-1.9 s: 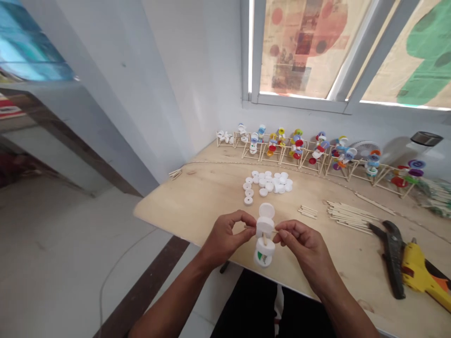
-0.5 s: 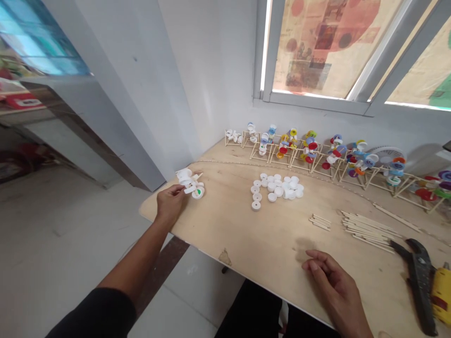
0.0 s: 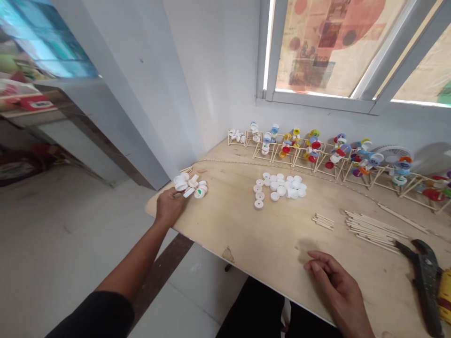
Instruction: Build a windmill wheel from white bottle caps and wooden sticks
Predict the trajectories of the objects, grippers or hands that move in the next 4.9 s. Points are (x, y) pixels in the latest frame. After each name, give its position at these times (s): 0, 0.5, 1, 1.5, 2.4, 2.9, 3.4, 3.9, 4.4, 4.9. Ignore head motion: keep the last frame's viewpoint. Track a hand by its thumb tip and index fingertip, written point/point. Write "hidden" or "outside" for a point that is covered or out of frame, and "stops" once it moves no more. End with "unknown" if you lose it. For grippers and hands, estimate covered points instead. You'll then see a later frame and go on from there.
white bottle-cap windmill wheel: (193, 185) (193, 189) (193, 194) (193, 194) (193, 194) (193, 194) (193, 194) (193, 194) (191, 197) (192, 187)

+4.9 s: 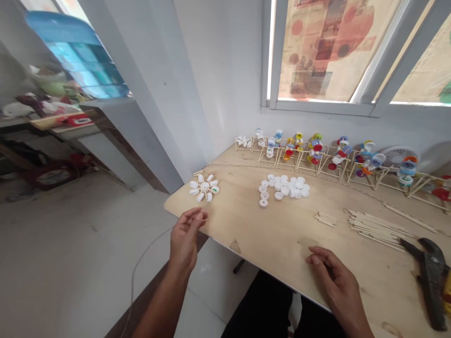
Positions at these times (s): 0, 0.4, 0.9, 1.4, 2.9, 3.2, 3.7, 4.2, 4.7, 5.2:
pile of white bottle caps: (283, 188) (283, 188) (283, 188) (283, 188) (285, 189) (282, 194) (277, 199) (281, 195) stops
left hand: (200, 213)/(201, 209) (252, 247)/(268, 241) outside/(336, 328) (261, 210)/(258, 199) (286, 183)/(288, 178) (285, 188)/(287, 183) (274, 185)/(272, 175) (265, 205)/(265, 187) (269, 211)/(271, 196) (266, 208)/(266, 207)
right hand: (313, 258)/(309, 250) (282, 267)/(271, 270) (325, 315)/outside (370, 270)/(360, 257) (292, 181)/(295, 176) (289, 188)/(288, 184) (294, 189)/(293, 184) (308, 240)/(306, 222) (303, 242)/(302, 225) (303, 241)/(301, 227)

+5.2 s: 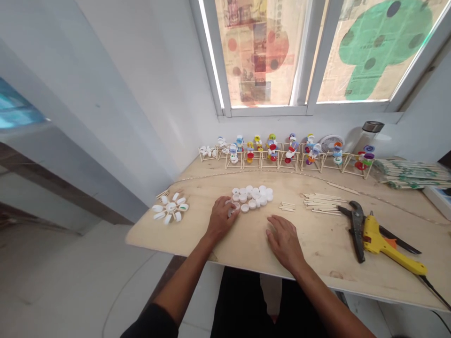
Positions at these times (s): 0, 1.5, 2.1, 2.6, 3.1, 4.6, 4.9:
left hand: (237, 212)/(236, 210) (237, 197)/(241, 185) (238, 189)/(239, 185) (245, 185)/(243, 183) stops
right hand: (269, 232)/(267, 220) (253, 217)/(249, 212) (254, 219)/(250, 215) (255, 220)/(252, 217) (255, 220)/(251, 217) (256, 221)/(251, 215) (255, 221)/(249, 214)

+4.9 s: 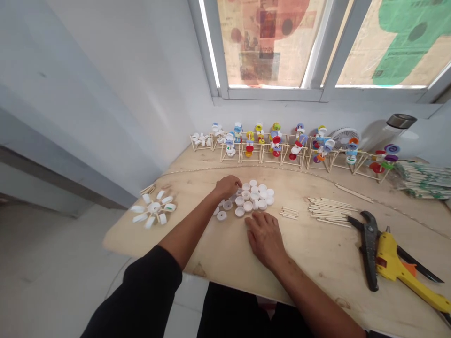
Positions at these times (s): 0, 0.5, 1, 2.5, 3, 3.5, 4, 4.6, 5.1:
single white bottle cap: hidden hidden hidden (246, 212) (248, 224) (248, 230) (250, 229) (255, 226) (258, 201)
left hand: (242, 186)/(240, 183) (218, 208)/(219, 197) (222, 219)/(222, 200) (240, 209)/(243, 212) (242, 223)/(247, 224) (242, 228)/(246, 232) (243, 232)/(247, 234) (183, 287)/(182, 305) (180, 280)/(190, 273)
right hand: (252, 231)/(245, 222) (250, 232)/(244, 222) (247, 230)/(240, 217) (249, 218)/(243, 206) (247, 229)/(243, 217) (250, 233)/(247, 223) (251, 235)/(248, 222) (258, 229)/(254, 219) (257, 207)/(255, 198)

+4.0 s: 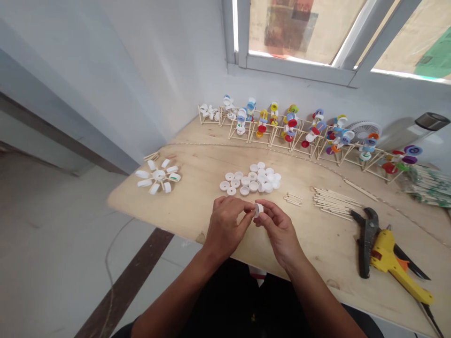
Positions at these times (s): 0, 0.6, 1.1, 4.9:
single white bottle cap: (259, 209) (263, 207) (267, 184) hidden
left hand: (251, 211)/(254, 213) (187, 252)/(185, 267) (185, 245)/(193, 240) (248, 242)/(248, 216)
right hand: (259, 214)/(257, 202) (267, 210)/(263, 200) (266, 189)/(264, 181) (297, 260)/(292, 242)

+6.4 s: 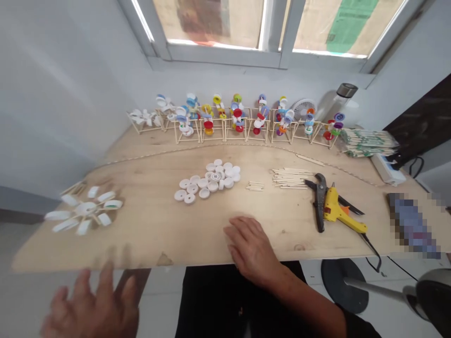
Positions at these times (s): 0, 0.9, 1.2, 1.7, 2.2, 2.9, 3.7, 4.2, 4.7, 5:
pile of white bottle caps: (209, 180) (209, 180) (209, 180) (209, 180) (209, 180) (215, 177) (220, 170) stops
right hand: (235, 246)/(227, 232) (345, 299)/(334, 284) (314, 265)/(305, 239) (198, 309)/(190, 256) (279, 208)/(276, 195) (259, 209)/(255, 198) (222, 193)/(216, 189) (236, 184)/(230, 180) (238, 176)/(237, 178) (244, 181)/(238, 179)

